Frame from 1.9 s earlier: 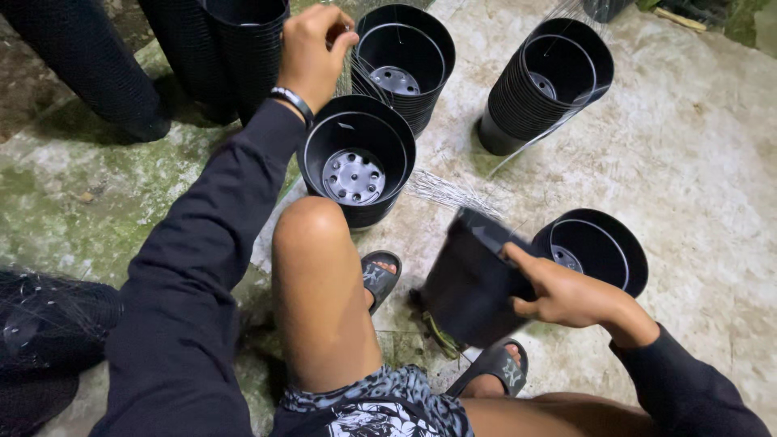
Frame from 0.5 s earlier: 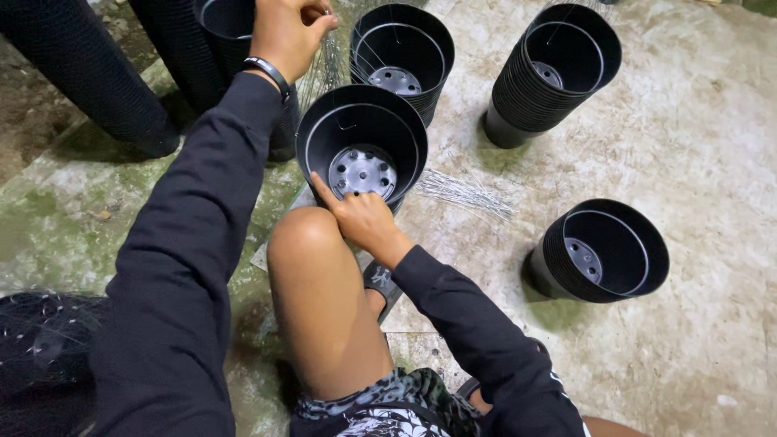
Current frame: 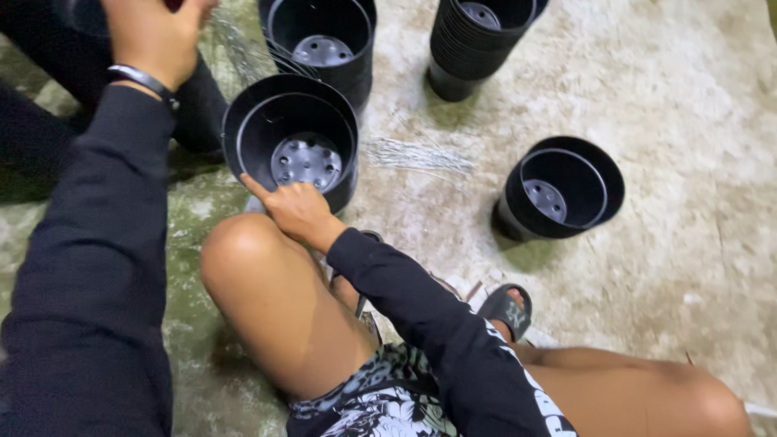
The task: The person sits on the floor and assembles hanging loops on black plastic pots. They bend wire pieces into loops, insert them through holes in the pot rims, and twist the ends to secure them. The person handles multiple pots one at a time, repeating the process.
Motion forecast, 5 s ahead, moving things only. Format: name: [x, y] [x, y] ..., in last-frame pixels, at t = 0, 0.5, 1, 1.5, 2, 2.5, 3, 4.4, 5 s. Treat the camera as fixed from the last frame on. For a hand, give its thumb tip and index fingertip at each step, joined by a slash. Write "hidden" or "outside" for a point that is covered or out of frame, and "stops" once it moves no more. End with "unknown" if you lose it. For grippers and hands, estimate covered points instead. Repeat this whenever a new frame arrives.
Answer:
bunch of wire pot hangers: [233, 46] [235, 60] [218, 52] stops
three-strand wire hanger with hook: hidden hidden hidden hidden [421, 125] [461, 94] [555, 69] [497, 116] [490, 125]
left hand: [204, 3]/[194, 2] [179, 18]/[182, 22] [397, 322]/[408, 285] unknown
right hand: [260, 205]/[240, 166] [330, 230]/[320, 206] [434, 199]/[438, 184] [407, 164]/[411, 153] [431, 142]/[433, 139] [466, 127]/[465, 124] [549, 149]/[536, 142] [526, 169]/[531, 157] [520, 176]/[528, 166]

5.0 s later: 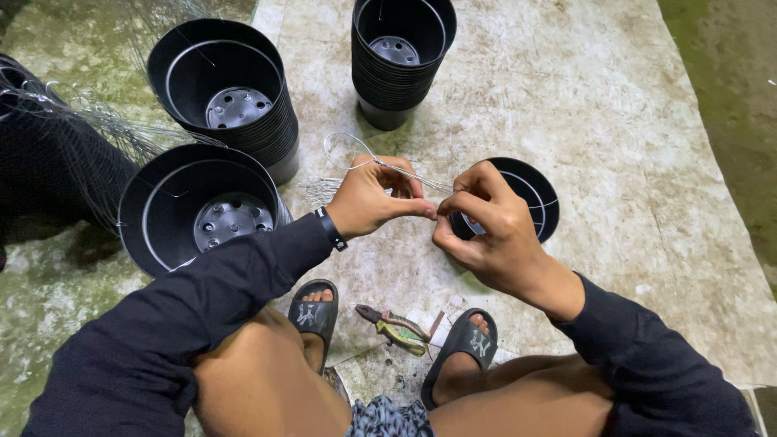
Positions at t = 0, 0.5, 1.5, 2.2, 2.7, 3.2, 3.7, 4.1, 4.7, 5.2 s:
three-strand wire hanger with hook: [403, 172] [425, 129] [402, 133] [387, 104] [386, 103] [380, 89] [364, 92] [361, 89] [361, 119] [348, 119]
left hand: [432, 210]/[417, 203] [421, 166]/[426, 141] [422, 169]/[411, 167] [415, 138]/[409, 150] [401, 109]/[394, 123] [388, 86]/[385, 99] [366, 78]/[366, 91] [345, 62]/[348, 74] [298, 52]/[301, 64] [288, 56]/[291, 66]
right hand: [439, 223]/[444, 212] [454, 192]/[458, 193] [449, 194]/[445, 206] [427, 197]/[438, 195] [434, 183]/[444, 200] [453, 165]/[460, 191] [438, 192]/[454, 201] [451, 184]/[464, 204] [445, 202]/[459, 219] [450, 223]/[460, 224]

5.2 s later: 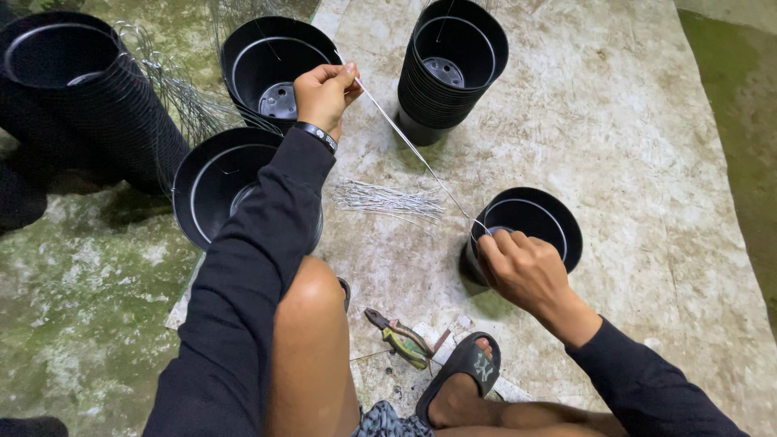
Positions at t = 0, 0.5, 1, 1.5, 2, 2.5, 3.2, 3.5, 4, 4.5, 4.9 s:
three-strand wire hanger with hook: [401, 134] [405, 139] [396, 128] [405, 112] [491, 213] [486, 222] [489, 215] [484, 219] [491, 228] stops
left hand: [351, 66]/[352, 75] [350, 65]/[352, 74] [361, 59]/[362, 68] [406, 83]/[402, 89] [486, 215]/[478, 208] [479, 230]/[475, 221] [487, 217]/[481, 215] [482, 222]/[476, 220] [488, 229]/[482, 226] stops
right hand: [483, 248]/[493, 250] [495, 245]/[502, 264] [491, 264]/[473, 265] [497, 262]/[476, 249] [496, 223]/[497, 213] [488, 230]/[491, 229] [494, 215]/[495, 219] [490, 221]/[493, 225] [492, 236]/[495, 236] [497, 237]/[496, 236] [505, 234]/[506, 240]

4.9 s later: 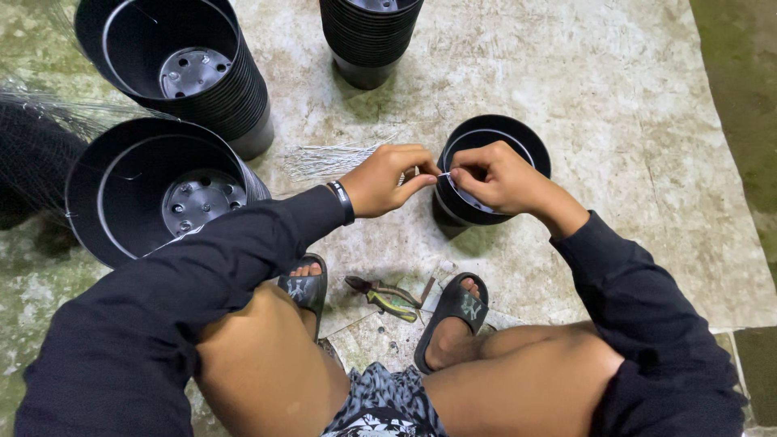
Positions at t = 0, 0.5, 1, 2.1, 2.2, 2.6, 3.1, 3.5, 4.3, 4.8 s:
three-strand wire hanger with hook: [442, 175] [443, 170] [438, 172] [439, 171] [440, 171] [443, 173] [442, 172] [443, 172] [439, 177] [446, 151]
left hand: [434, 181]/[431, 176] [432, 172]/[427, 173] [435, 173]/[429, 171] [435, 173]/[429, 170] [436, 174]/[431, 171] [439, 176]/[434, 172] [438, 176]/[434, 172] [439, 176]/[435, 173] [434, 180]/[432, 177] [439, 159]/[438, 159]
right hand: [452, 176]/[456, 182] [452, 176]/[452, 176] [442, 181]/[444, 176] [444, 179]/[445, 173] [444, 179]/[446, 175] [447, 181]/[450, 176] [448, 180]/[449, 175] [447, 181]/[446, 175] [443, 185]/[444, 181] [446, 160]/[455, 167]

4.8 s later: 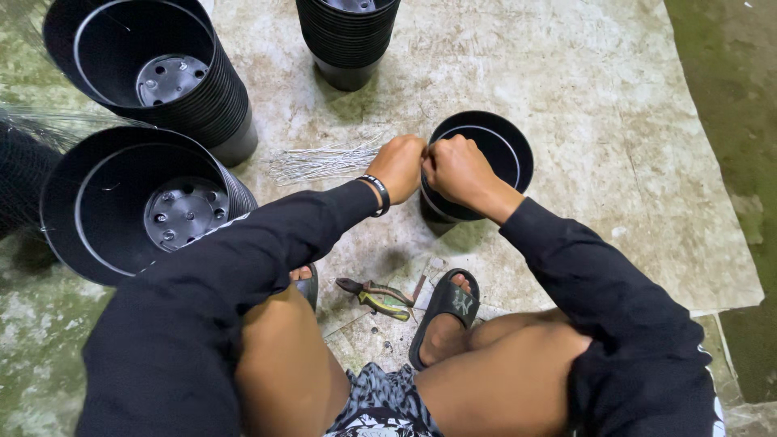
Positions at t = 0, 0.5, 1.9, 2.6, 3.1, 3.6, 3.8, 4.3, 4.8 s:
three-strand wire hanger with hook: [426, 151] [455, 141] [377, 163] [390, 167] stops
left hand: [420, 158]/[420, 159] [404, 159]/[407, 158] [370, 138]/[379, 123] [387, 165]/[404, 135] [390, 160]/[407, 133] [392, 154]/[405, 141] [392, 150]/[399, 148] [389, 146]/[389, 147] [396, 159]/[395, 155]
right hand: [427, 159]/[436, 166] [494, 137]/[502, 136] [400, 202]/[399, 192] [406, 184]/[406, 193] [402, 191]/[405, 202] [404, 187]/[402, 192] [399, 186]/[401, 171] [392, 185]/[402, 179] [398, 180]/[383, 168]

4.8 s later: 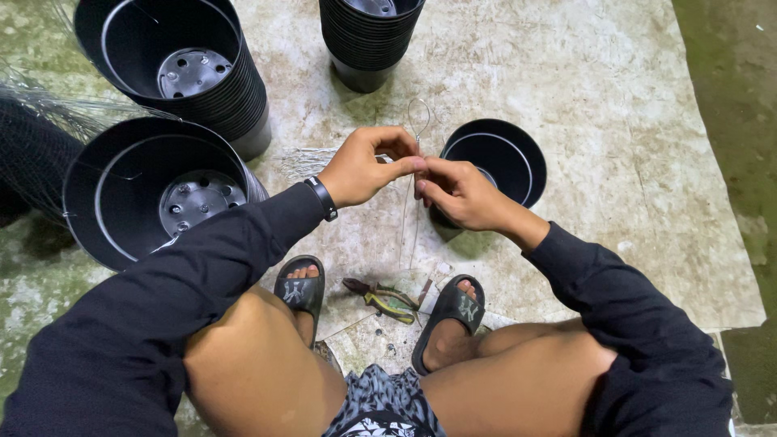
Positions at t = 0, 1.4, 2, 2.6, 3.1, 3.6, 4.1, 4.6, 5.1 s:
three-strand wire hanger with hook: [418, 176] [427, 175] [428, 175] [489, 146] [500, 139] [509, 152] [428, 164] [361, 128] [341, 127]
left hand: [421, 164]/[419, 159] [430, 170]/[424, 160] [432, 170]/[423, 162] [394, 158]/[396, 166] [378, 158]/[378, 167] [373, 164]/[355, 160] [417, 165]/[424, 152] [356, 109]/[357, 96] [332, 93]/[331, 87]
right hand: [420, 185]/[405, 172] [433, 155]/[437, 152] [432, 157]/[436, 158] [513, 100]/[511, 110] [534, 107]/[531, 119] [548, 96]/[544, 108] [429, 161]/[429, 163] [439, 188]/[425, 206] [443, 199]/[425, 219]

